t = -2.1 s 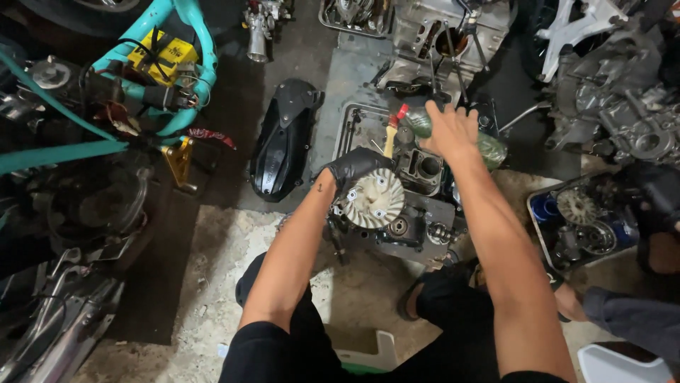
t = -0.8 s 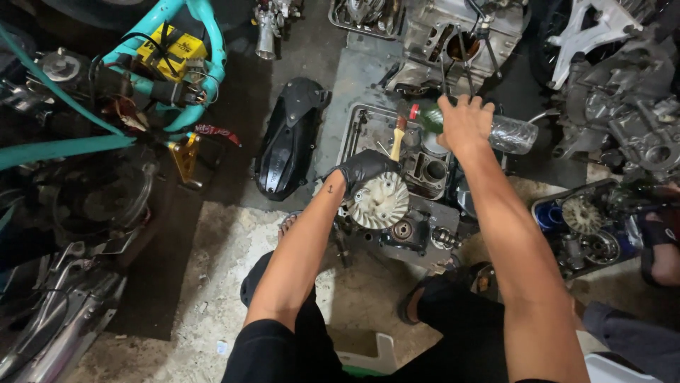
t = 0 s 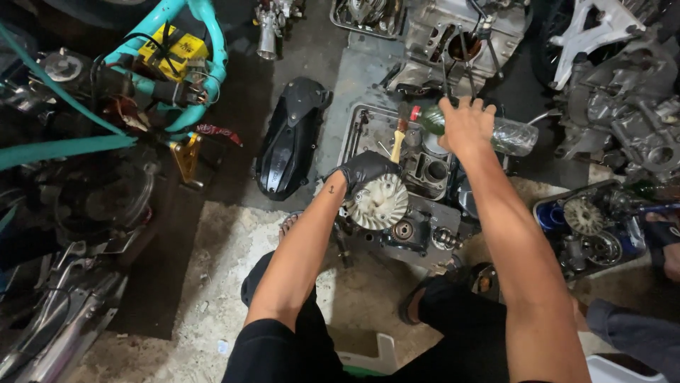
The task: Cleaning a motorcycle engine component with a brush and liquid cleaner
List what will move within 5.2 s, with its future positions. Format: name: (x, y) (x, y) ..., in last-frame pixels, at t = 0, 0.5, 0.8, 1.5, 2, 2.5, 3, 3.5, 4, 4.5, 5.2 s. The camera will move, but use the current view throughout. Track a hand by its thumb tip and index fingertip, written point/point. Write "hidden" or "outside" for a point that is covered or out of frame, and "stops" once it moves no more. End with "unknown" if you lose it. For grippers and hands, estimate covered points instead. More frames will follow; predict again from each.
cream finned cooling fan: (377, 201) (376, 201) (383, 189) (408, 174) (407, 165) (407, 173) (402, 189) (380, 197) (340, 135) (340, 139) (351, 130)
paintbrush with red-tipped handle: (398, 140) (397, 140) (391, 127) hidden hidden hidden (407, 141) (398, 139) (400, 133) (396, 144) (410, 135)
plastic bottle with red cap: (477, 128) (476, 125) (456, 122) (474, 184) (465, 210) (464, 213) stops
left hand: (384, 177)/(390, 178) (383, 177)/(389, 180) (392, 161)/(400, 167) (426, 147)/(420, 157) (376, 150)/(377, 161) (426, 147)/(426, 160) (417, 152)/(413, 161) (393, 170)/(391, 172) (348, 141)/(348, 145) (341, 129)/(340, 134) (341, 103)/(342, 110)
right hand: (445, 139)/(448, 108) (444, 135)/(447, 104) (429, 135)/(445, 100) (463, 183)/(501, 169) (452, 207)/(483, 200) (465, 227)/(486, 212) (478, 164)/(470, 162) (390, 133)/(393, 140) (403, 143)/(405, 142) (401, 153)/(403, 152) (409, 139)/(411, 136)

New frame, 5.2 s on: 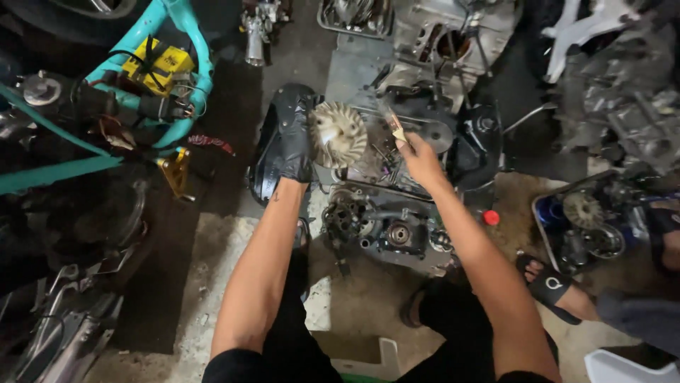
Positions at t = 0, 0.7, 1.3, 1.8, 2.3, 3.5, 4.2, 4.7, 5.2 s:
cream finned cooling fan: (337, 134) (380, 145) (389, 159) (389, 158) (390, 163) (391, 174) (389, 182) (395, 179) (396, 178)
paintbrush with red-tipped handle: (399, 134) (474, 160) (443, 175) (441, 178) (449, 183) (460, 188) (447, 206) (465, 197) (452, 204)
left hand: (324, 107)/(326, 114) (366, 115)/(364, 111) (372, 125)/(364, 126) (381, 127)/(370, 126) (384, 134)/(369, 135) (392, 145)/(380, 144) (389, 144)/(376, 144) (391, 156)/(379, 154) (386, 150)/(377, 150)
right hand: (398, 139)/(400, 135) (484, 225)/(480, 134) (441, 188)/(441, 175) (441, 188)/(437, 176) (450, 190)/(448, 182) (457, 192)/(456, 182) (444, 212)/(442, 205) (464, 205)/(461, 191) (450, 211)/(447, 201)

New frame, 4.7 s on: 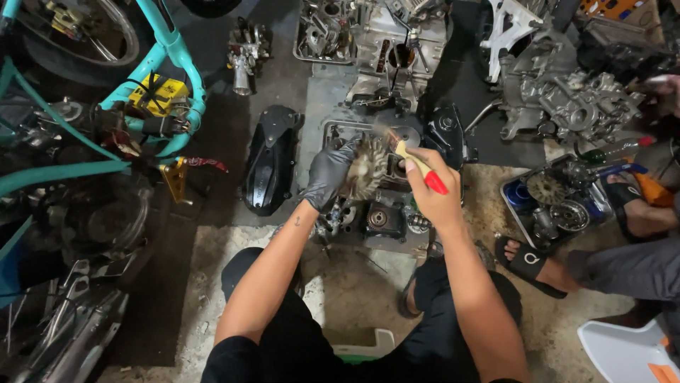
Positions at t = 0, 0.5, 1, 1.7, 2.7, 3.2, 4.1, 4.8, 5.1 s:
paintbrush with red-tipped handle: (408, 155) (401, 165) (389, 170) (400, 158) (400, 165) (403, 156) stops
left hand: (356, 145)/(348, 148) (350, 140)/(345, 144) (345, 147)/(340, 150) (352, 147)/(346, 154) (351, 139)/(343, 141) (350, 140)/(344, 142) (351, 133)/(344, 133) stops
right hand: (408, 162)/(405, 151) (400, 172)/(397, 163) (391, 178)/(386, 171) (398, 166)/(396, 158) (402, 169)/(398, 165) (404, 161)/(400, 154) (398, 166)/(393, 161) (405, 161)/(399, 154) (403, 163)/(397, 157)

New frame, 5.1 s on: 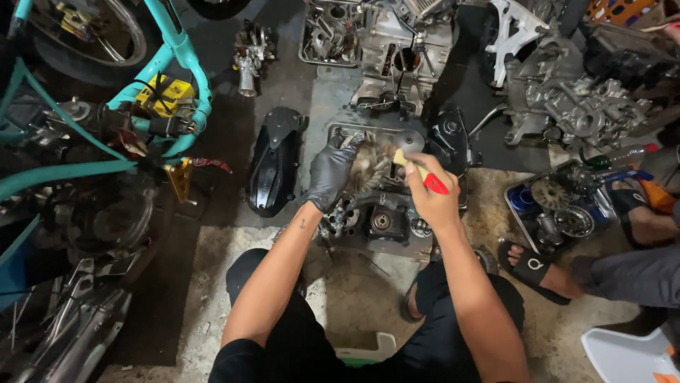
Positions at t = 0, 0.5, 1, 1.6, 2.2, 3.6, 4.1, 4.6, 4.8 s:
cream finned cooling fan: (364, 162) (365, 158) (366, 156) (371, 161) (370, 156) (372, 152) stops
paintbrush with red-tipped handle: (408, 163) (415, 150) (413, 156) (420, 164) (413, 164) (414, 157) (414, 153) (420, 154) (412, 155)
left hand: (358, 136)/(348, 134) (361, 130)/(348, 128) (356, 150)/(345, 147) (358, 153)/(347, 148) (369, 148)/(356, 140) (370, 146)/(359, 133) (375, 142)/(363, 127) (346, 133)/(351, 129) (360, 142)/(351, 135)
right hand: (408, 167)/(403, 160) (416, 160)/(413, 147) (417, 164)/(411, 155) (425, 164)/(420, 162) (415, 166)/(409, 161) (415, 162)/(411, 153) (415, 162)/(413, 149) (423, 161)/(420, 152) (411, 161)/(409, 152)

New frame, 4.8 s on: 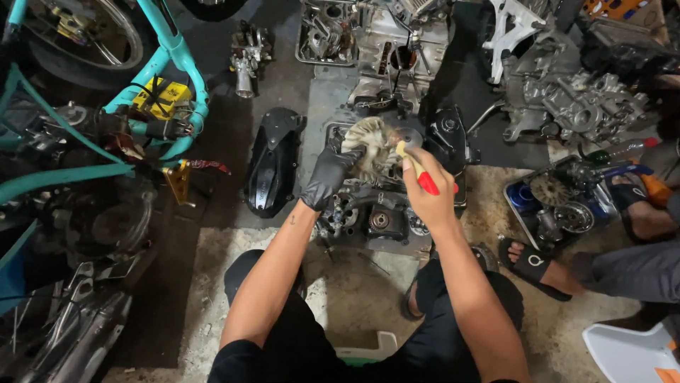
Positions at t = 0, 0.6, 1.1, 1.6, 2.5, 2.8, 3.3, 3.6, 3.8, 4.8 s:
left hand: (356, 142)/(347, 134) (347, 147)/(349, 144) (360, 144)/(351, 129) (371, 146)/(357, 130) (369, 155)/(360, 140) (365, 147)/(351, 131) (364, 149)/(351, 135) (365, 151)/(353, 137) (366, 143)/(352, 129) (362, 138)/(348, 125)
right hand: (406, 160)/(404, 151) (408, 159)/(407, 148) (402, 161)/(401, 151) (413, 159)/(409, 149) (422, 153)/(416, 144) (403, 164)/(399, 159) (408, 162)/(403, 155) (403, 168)/(399, 161) (414, 163)/(410, 153) (425, 156)/(419, 148)

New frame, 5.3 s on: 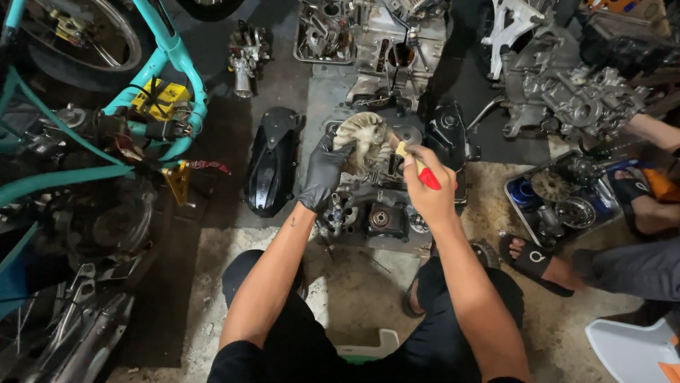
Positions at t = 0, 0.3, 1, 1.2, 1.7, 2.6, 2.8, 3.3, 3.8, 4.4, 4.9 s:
cream finned cooling fan: (361, 143) (360, 141) (355, 136) (354, 136) (354, 135) (351, 133) (353, 131) (356, 133) (352, 130) stops
paintbrush with red-tipped handle: (408, 154) (399, 158) (405, 155) (395, 166) (404, 159) (401, 160) (412, 152) (419, 150) (415, 152) (413, 159) (405, 163)
left hand: (359, 137)/(347, 128) (359, 132)/(347, 125) (347, 132)/(336, 122) (349, 130)/(336, 122) (342, 132)/(333, 119) (347, 127)/(336, 122) (348, 127)/(336, 122) (352, 134)/(338, 126) (348, 127)/(334, 120) (349, 125)/(335, 117) (347, 130)/(336, 125)
right hand: (409, 160)/(405, 153) (400, 163)/(397, 154) (408, 161)/(402, 154) (395, 166)/(390, 164) (406, 161)/(401, 155) (406, 161)/(399, 157) (416, 155)/(412, 150) (425, 152)/(419, 148) (423, 151)/(415, 149) (419, 156)/(413, 155) (408, 163)/(403, 160)

